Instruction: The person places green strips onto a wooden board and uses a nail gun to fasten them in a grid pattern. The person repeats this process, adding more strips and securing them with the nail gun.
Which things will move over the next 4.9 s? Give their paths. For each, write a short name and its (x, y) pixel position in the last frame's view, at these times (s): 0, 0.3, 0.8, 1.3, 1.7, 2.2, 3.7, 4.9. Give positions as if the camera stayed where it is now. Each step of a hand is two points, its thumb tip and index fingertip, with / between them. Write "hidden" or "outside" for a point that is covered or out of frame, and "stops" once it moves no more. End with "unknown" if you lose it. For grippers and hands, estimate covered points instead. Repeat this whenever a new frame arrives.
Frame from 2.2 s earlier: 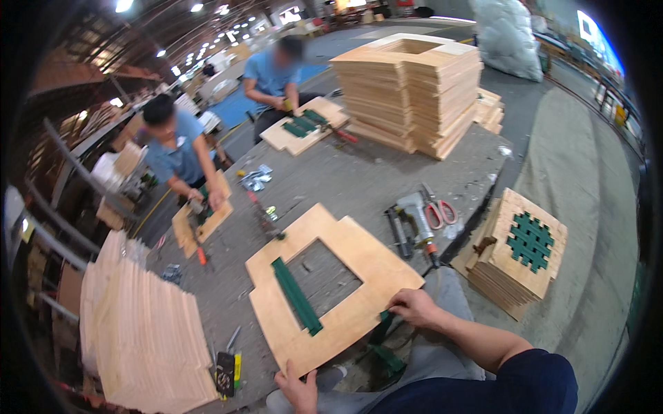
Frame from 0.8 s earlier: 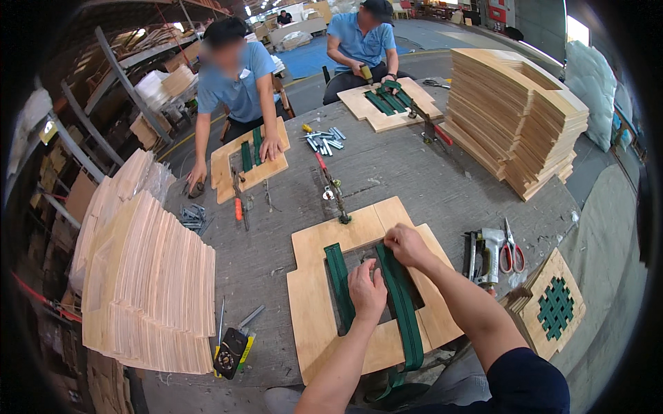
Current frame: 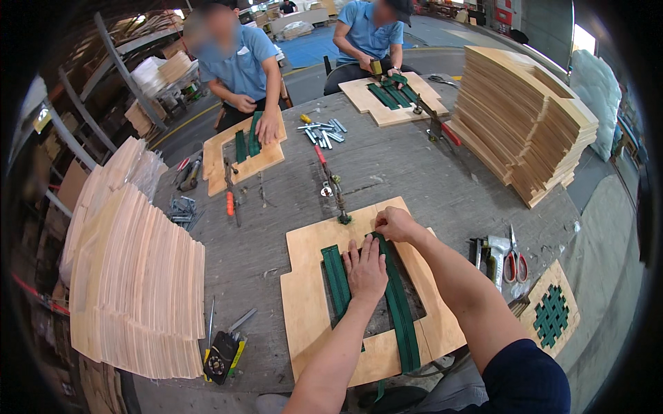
silver pneumatic nail gun: (493, 257) (493, 257) (493, 257) (493, 257) (487, 262) (495, 251) (389, 242) (432, 240)
right hand: (378, 231)/(377, 228) (378, 231)/(377, 228) (380, 227)/(378, 224) (506, 256)/(511, 259) (488, 261)/(503, 264) (488, 234)/(493, 229) (370, 235)/(378, 231) (418, 220)/(422, 220)

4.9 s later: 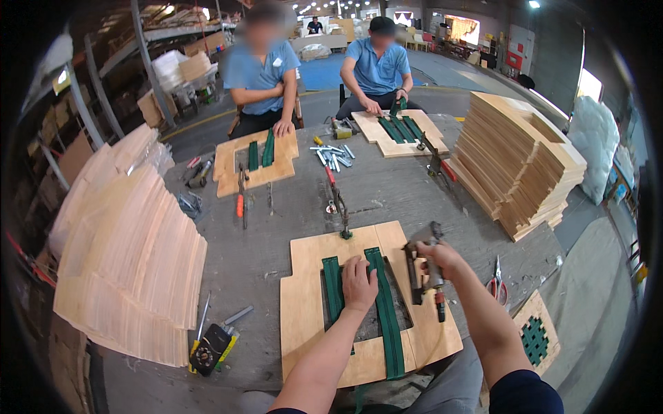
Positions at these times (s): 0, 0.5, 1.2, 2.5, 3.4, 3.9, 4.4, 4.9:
green webbing strip: (385, 310) (387, 312) (402, 312) (392, 306) (391, 306) (396, 311) stops
silver pneumatic nail gun: (427, 263) (478, 274) stops
left hand: (375, 270)/(368, 261) (392, 317)/(369, 289) (405, 396)/(399, 400) (404, 379)/(415, 361) (397, 373)/(412, 353) (394, 371)/(414, 349) (394, 371)/(414, 354) (392, 371)/(412, 357)
right hand: (417, 244)/(420, 245) (486, 265)/(494, 260) (401, 332)/(391, 341) (408, 375)/(403, 377) (401, 369)/(396, 380) (406, 378)/(399, 389) (409, 383)/(401, 395) (406, 387)/(400, 397)

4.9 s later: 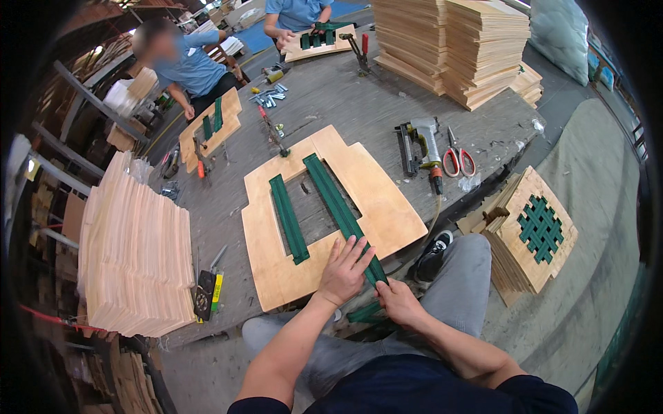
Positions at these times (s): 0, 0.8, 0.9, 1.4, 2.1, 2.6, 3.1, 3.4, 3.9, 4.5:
green webbing strip: (338, 205) (336, 204) (336, 204) (335, 204) (337, 201) (351, 205) stops
right hand: (378, 282)/(378, 296) (379, 285)/(379, 297) (379, 285)/(379, 298) (378, 287)/(379, 300) (382, 288)/(388, 297) (377, 278)/(392, 288) (379, 277)/(379, 280) (379, 282)/(373, 280) (390, 293)/(388, 289) (431, 143)/(438, 138)

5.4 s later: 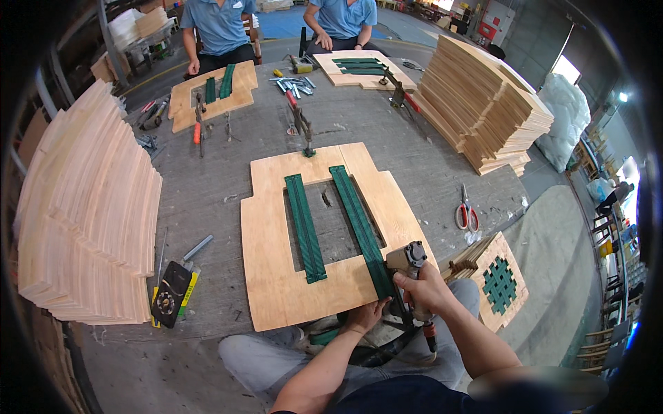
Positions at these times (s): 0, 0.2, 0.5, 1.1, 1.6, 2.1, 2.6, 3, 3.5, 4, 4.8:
green webbing strip: (360, 228) (361, 227) (361, 228) (359, 226) (356, 226) (347, 209) (351, 210) (348, 207) (347, 207) (353, 213) (359, 213)
silver pneumatic nail gun: (409, 277) (407, 280) (406, 281) (403, 284) (424, 285) (425, 282) (402, 278) (397, 275) (418, 275) (429, 216) (434, 205)
red-handled scissors: (466, 211) (466, 211) (466, 211) (466, 211) (466, 211) (466, 211) (466, 211) (466, 211) (466, 211) (466, 211) (481, 226)
left hand: (391, 296)/(385, 284) (391, 298)/(387, 285) (391, 298)/(387, 284) (386, 295)/(383, 282) (391, 312)/(375, 317) (356, 216)/(366, 225) (357, 218)/(367, 227) (358, 217)/(367, 225) (363, 222)/(365, 236) (379, 270)/(369, 276) (376, 262)/(367, 272)
right hand: (396, 277)/(401, 277) (394, 280)/(400, 281) (390, 283)/(396, 278) (389, 287)/(394, 275) (410, 283)/(415, 273) (410, 279)/(414, 269) (387, 280)/(391, 266) (383, 283)/(387, 265) (412, 258)/(412, 256) (430, 198)/(428, 206) (475, 218)/(477, 210)

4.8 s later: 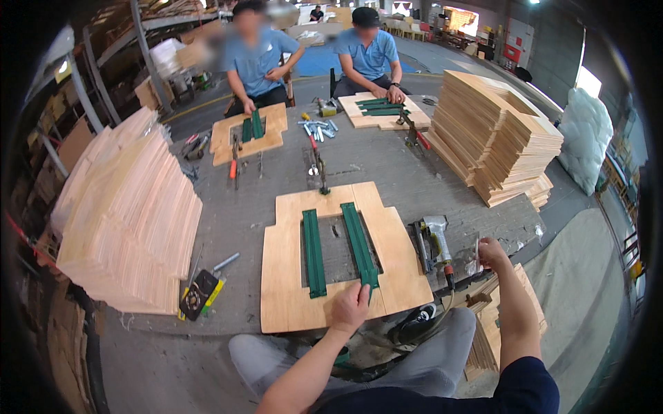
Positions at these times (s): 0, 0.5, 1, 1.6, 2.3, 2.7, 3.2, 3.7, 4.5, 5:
green webbing strip: hidden hidden hidden hidden (299, 338) (287, 348) (284, 346) (305, 346) (322, 319) (365, 337)
red-handled scissors: (479, 255) (404, 283) (397, 284) (386, 285) (459, 238) (465, 242) stops
left hand: (368, 285)/(360, 293) (347, 264)/(357, 272) (360, 275)/(365, 284) (355, 268)/(363, 278) (264, 303)/(271, 303) (256, 321)/(260, 326) (263, 327)/(259, 327) (292, 331)/(283, 329) (300, 299)/(307, 287) (365, 337)/(365, 327)
right hand: (473, 247)/(477, 239) (408, 297)/(409, 279) (402, 292)/(398, 280) (391, 297)/(391, 282) (454, 243)/(463, 235) (432, 244)/(440, 232) (408, 262)/(412, 248) (395, 279)/(399, 273) (348, 363)/(337, 359) (376, 325)/(371, 325)

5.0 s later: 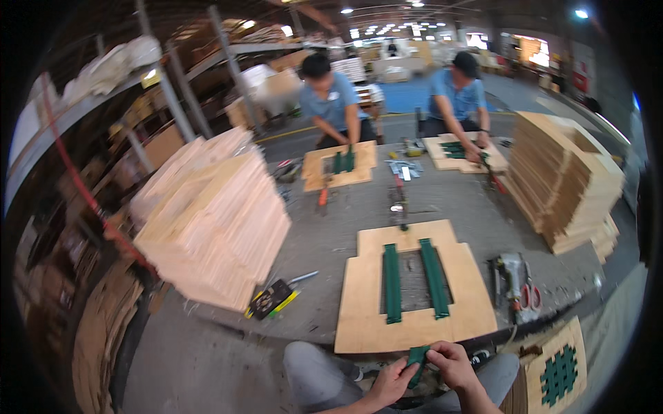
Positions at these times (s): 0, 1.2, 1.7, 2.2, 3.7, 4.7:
green webbing strip: (416, 364) (407, 362) (411, 357) (414, 330) hidden (424, 301)
silver pneumatic nail gun: (507, 278) (507, 278) (507, 278) (507, 278) (507, 278) (491, 261)
left hand: (417, 365)/(419, 356) (402, 350)/(404, 351) (409, 349)/(408, 342) (412, 305)/(411, 300) unknown
right hand: (430, 354)/(426, 354) (415, 355)/(418, 347) (420, 350)/(423, 343) (424, 304)/(423, 299) (499, 245)/(503, 247) (489, 245)/(495, 248)

